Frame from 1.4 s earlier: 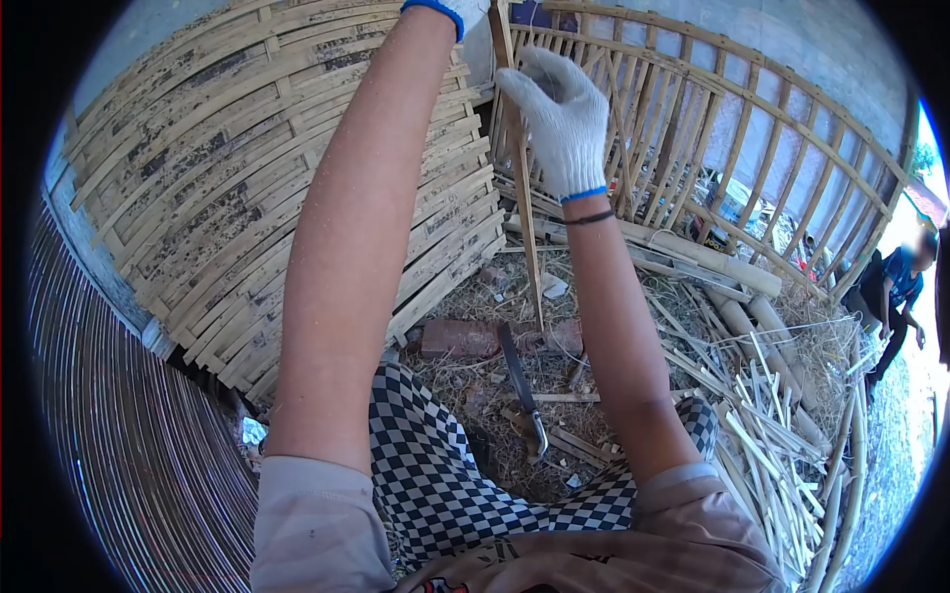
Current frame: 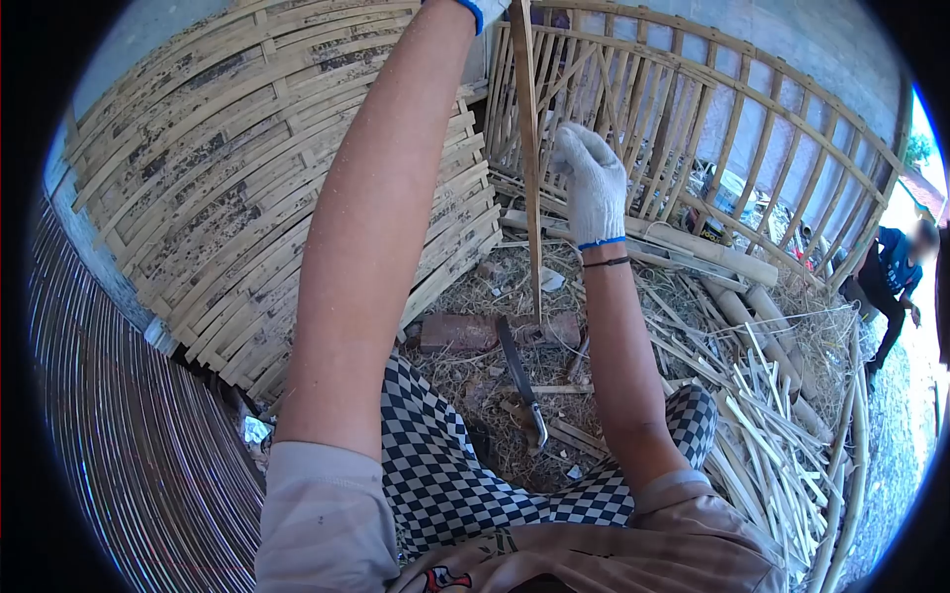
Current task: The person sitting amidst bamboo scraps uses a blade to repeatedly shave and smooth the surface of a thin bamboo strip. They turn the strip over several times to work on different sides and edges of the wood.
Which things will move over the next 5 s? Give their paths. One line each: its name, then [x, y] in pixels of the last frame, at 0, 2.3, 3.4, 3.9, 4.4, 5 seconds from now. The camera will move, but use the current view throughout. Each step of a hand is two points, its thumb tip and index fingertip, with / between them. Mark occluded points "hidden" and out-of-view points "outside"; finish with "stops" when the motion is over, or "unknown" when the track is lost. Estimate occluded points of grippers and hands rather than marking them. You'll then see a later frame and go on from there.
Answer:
long thin bamboo strip: [530, 156] hidden [480, 167] [465, 163] [459, 183] [472, 196]

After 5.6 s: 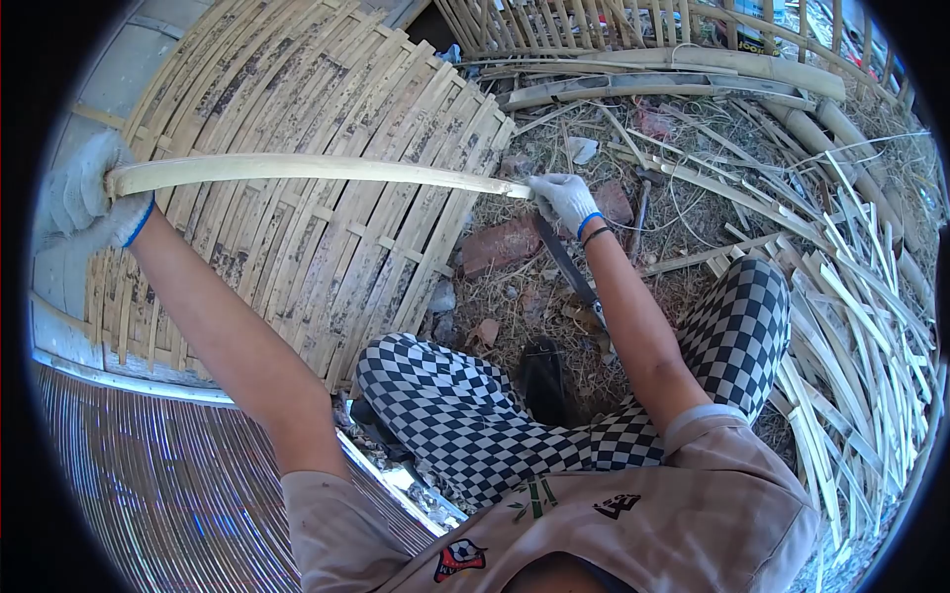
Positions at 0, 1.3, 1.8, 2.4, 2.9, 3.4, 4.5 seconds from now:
long thin bamboo strip: [341, 168] [318, 153] [285, 171] [271, 145] [279, 114] [220, 214] [254, 183]
machete with metal handle: [572, 271] [572, 271] [571, 280] [529, 276] [483, 195] [388, 198] [290, 135]
right hand: [526, 180]/[532, 197] [557, 280]/[572, 260] [589, 306]/[597, 296] [552, 304]/[565, 295] [533, 291]/[529, 237] [414, 233]/[420, 217] [312, 151]/[331, 138]

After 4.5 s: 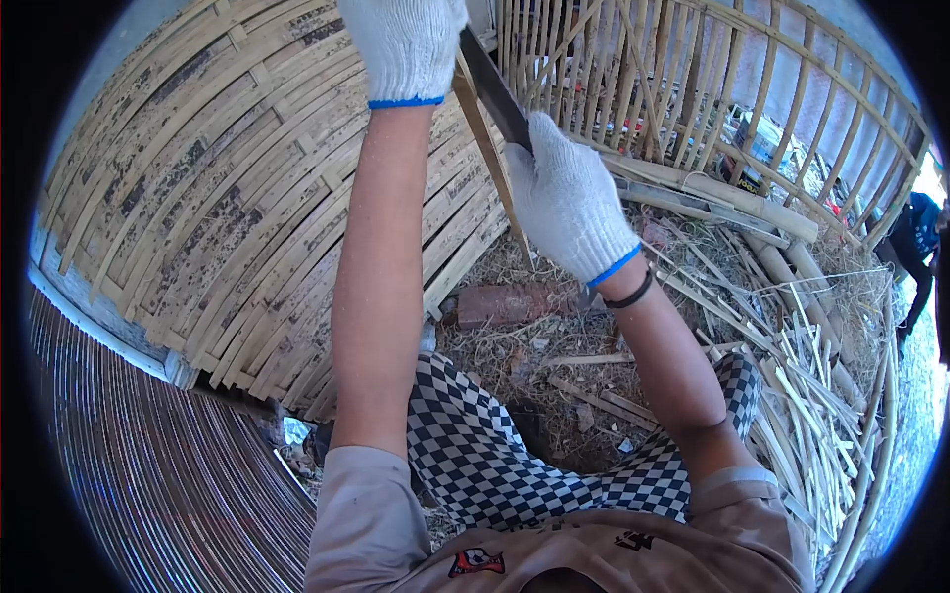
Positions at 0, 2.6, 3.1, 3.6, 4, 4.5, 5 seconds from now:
long thin bamboo strip: [487, 148] hidden hidden [424, 151] [375, 147] [340, 170] [341, 170]
machete with metal handle: [514, 126] hidden hidden [489, 221] [490, 255] [487, 272] [486, 268]

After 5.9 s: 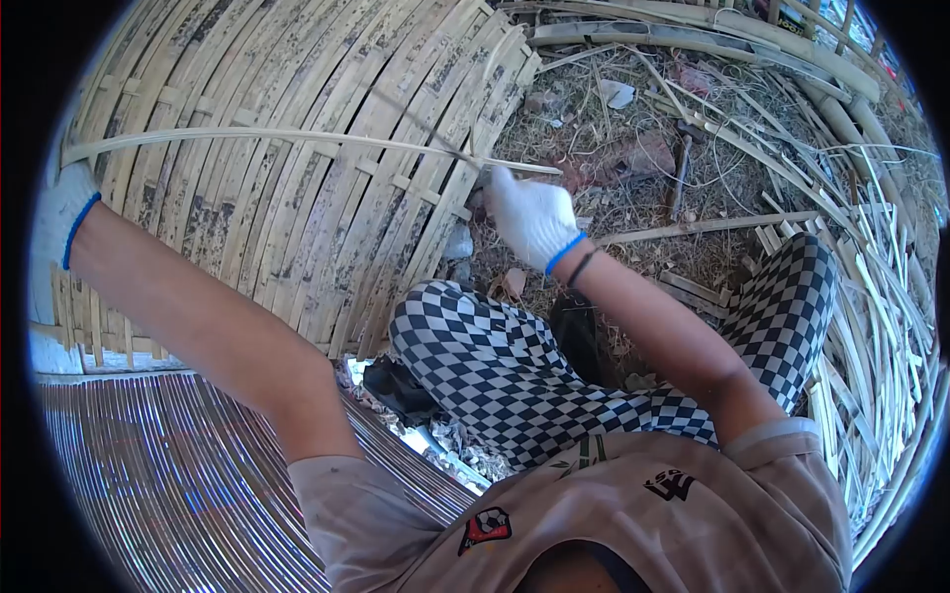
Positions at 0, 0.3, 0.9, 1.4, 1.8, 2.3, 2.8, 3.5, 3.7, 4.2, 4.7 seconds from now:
long thin bamboo strip: [275, 133] [274, 123] [297, 111] [310, 124] [307, 136] [309, 134] [293, 91] [297, 8] [314, 3] [360, 30] outside
machete with metal handle: [468, 160] [466, 155] [529, 163] [524, 178] [554, 182] [581, 202] [593, 224] hidden hidden hidden outside
right hand: [490, 198]/[492, 185] [499, 191]/[507, 184] [539, 190]/[547, 190] [542, 201]/[547, 196] [560, 206]/[562, 197] [582, 217]/[591, 217] [588, 236]/[595, 245] unknown

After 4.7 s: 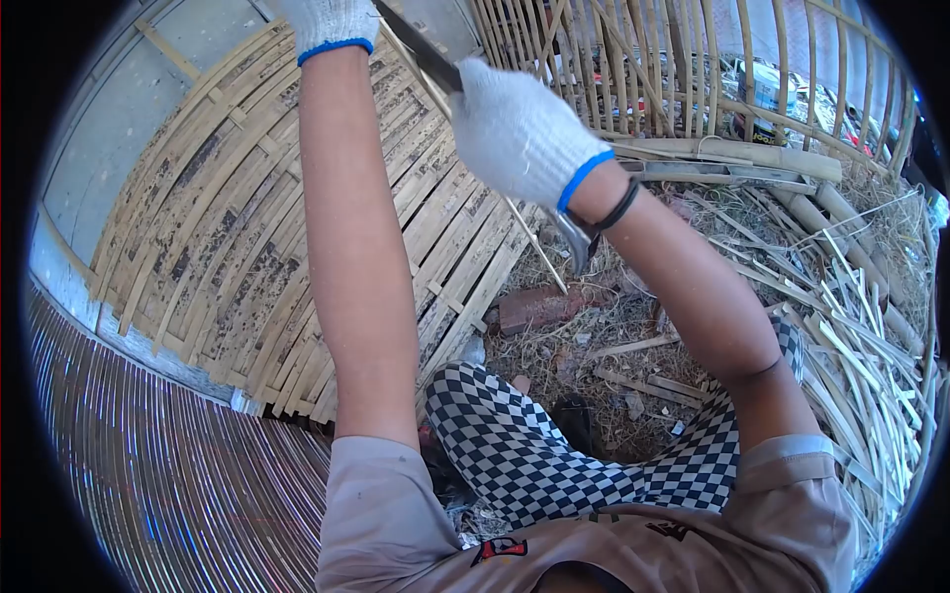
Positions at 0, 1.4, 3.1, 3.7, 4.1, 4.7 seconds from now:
long thin bamboo strip: [445, 111] [440, 134] [445, 162] [407, 176] [378, 208] [385, 209]
machete with metal handle: [445, 77] [469, 144] [548, 265] [530, 261] [506, 256] [539, 276]
left hand: outside outside outside/[231, 12] [185, 29]/[206, 41] [160, 88]/[177, 99] [164, 94]/[181, 108]
right hand: [461, 102]/[478, 99] [484, 167]/[496, 165] [556, 286]/[562, 279] [538, 286]/[544, 280] [515, 285]/[518, 275] [548, 304]/[552, 294]

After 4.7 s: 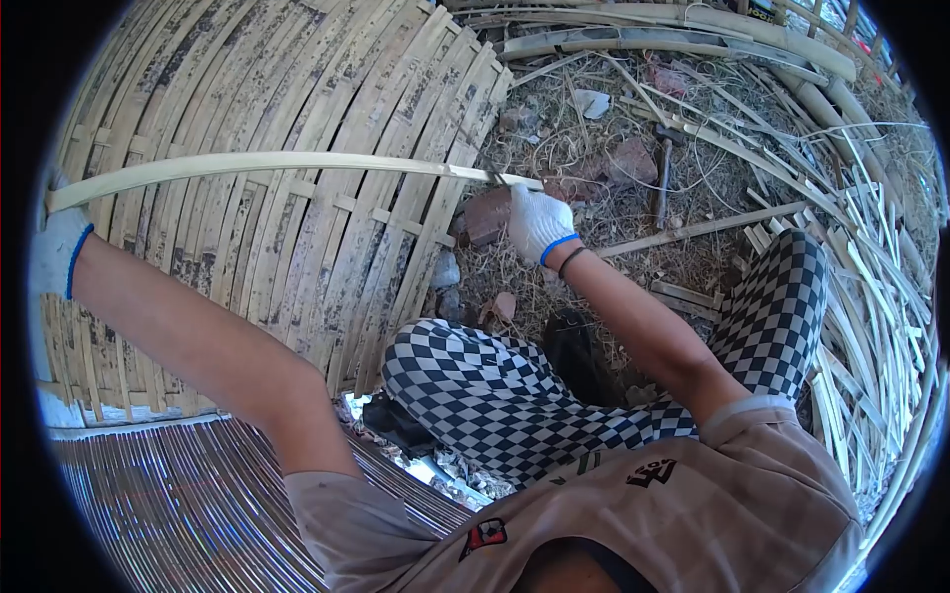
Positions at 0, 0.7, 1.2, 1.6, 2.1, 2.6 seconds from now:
long thin bamboo strip: [275, 160] [286, 133] [306, 107] [307, 164] [221, 164] [231, 218]
machete with metal handle: [500, 181] [510, 188] [577, 228] [599, 268] [605, 286] [603, 275]
right hand: [517, 216]/[521, 202] [529, 219]/[534, 213] [581, 252]/[587, 247] [606, 291]/[620, 279] [603, 269]/[617, 258] [595, 264]/[613, 257]

